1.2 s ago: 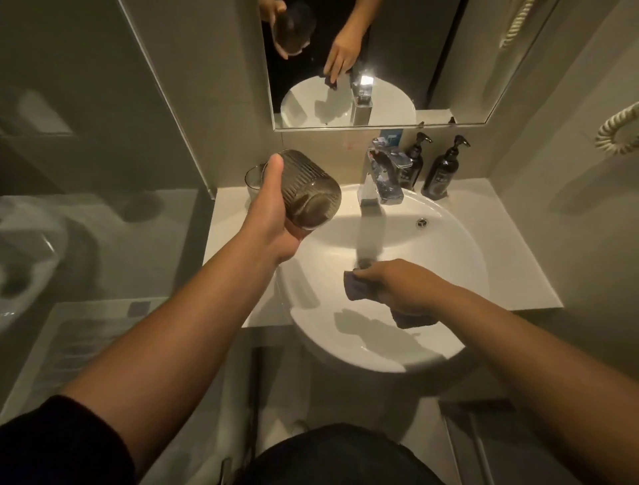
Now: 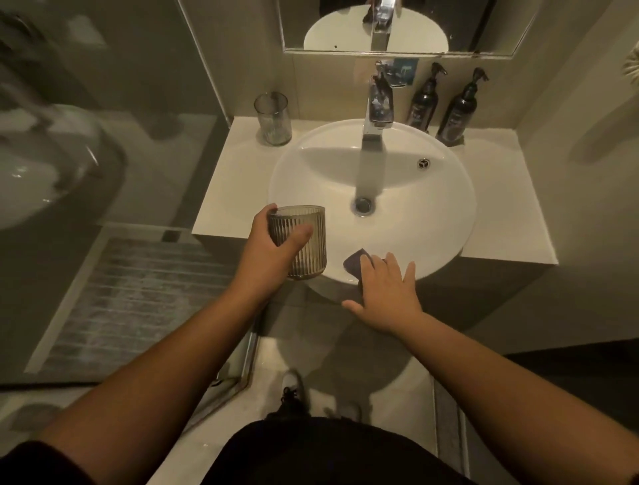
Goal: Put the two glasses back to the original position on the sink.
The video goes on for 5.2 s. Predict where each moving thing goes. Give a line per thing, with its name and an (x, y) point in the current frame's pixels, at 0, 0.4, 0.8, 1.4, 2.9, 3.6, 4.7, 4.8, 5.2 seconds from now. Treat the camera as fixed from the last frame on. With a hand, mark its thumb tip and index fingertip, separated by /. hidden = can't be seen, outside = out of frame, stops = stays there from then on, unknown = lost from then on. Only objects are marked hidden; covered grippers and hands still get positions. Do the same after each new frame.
ribbed smoky glass: (299, 242) (300, 214) (292, 148) (298, 79) (315, 100) (305, 83) stops
dark gray cloth: (361, 272) (384, 288) (384, 288) (384, 288) (384, 288) (384, 288) hidden hidden hidden
left hand: (314, 222)/(278, 202) (318, 223)/(279, 173) (295, 171)/(275, 125) (301, 106)/(295, 76) (316, 123)/(303, 104) (309, 120)/(303, 111) (270, 123)/(261, 98) (269, 124)/(261, 97) (270, 117)/(253, 96)
right hand: (343, 298)/(364, 254) (314, 242)/(322, 194) (302, 179)/(311, 139) (307, 109)/(321, 84) (322, 123)/(334, 109) (323, 118)/(334, 101) (283, 116)/(274, 85) (282, 116)/(272, 89) (276, 116)/(283, 102)

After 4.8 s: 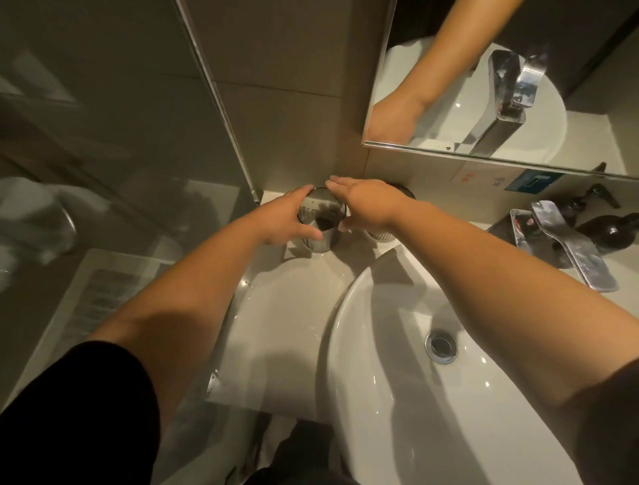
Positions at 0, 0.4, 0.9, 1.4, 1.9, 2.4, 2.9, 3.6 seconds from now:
smoky glass mug with handle: (321, 218) (323, 209) (325, 216) (328, 220) (326, 219) (328, 213) (329, 203) (328, 202)
left hand: (322, 236)/(308, 184) (325, 225)/(297, 186) (311, 223)/(307, 185) (305, 209)/(312, 192) (302, 205)/(314, 195) (306, 210)/(320, 196) (308, 197)/(311, 185) (307, 194)/(311, 183)
right hand: (341, 225)/(327, 179) (333, 224)/(342, 198) (324, 231)/(352, 208) (320, 233)/(343, 208) (316, 231)/(341, 204) (326, 228)/(351, 191) (328, 214)/(354, 183) (328, 212)/(353, 180)

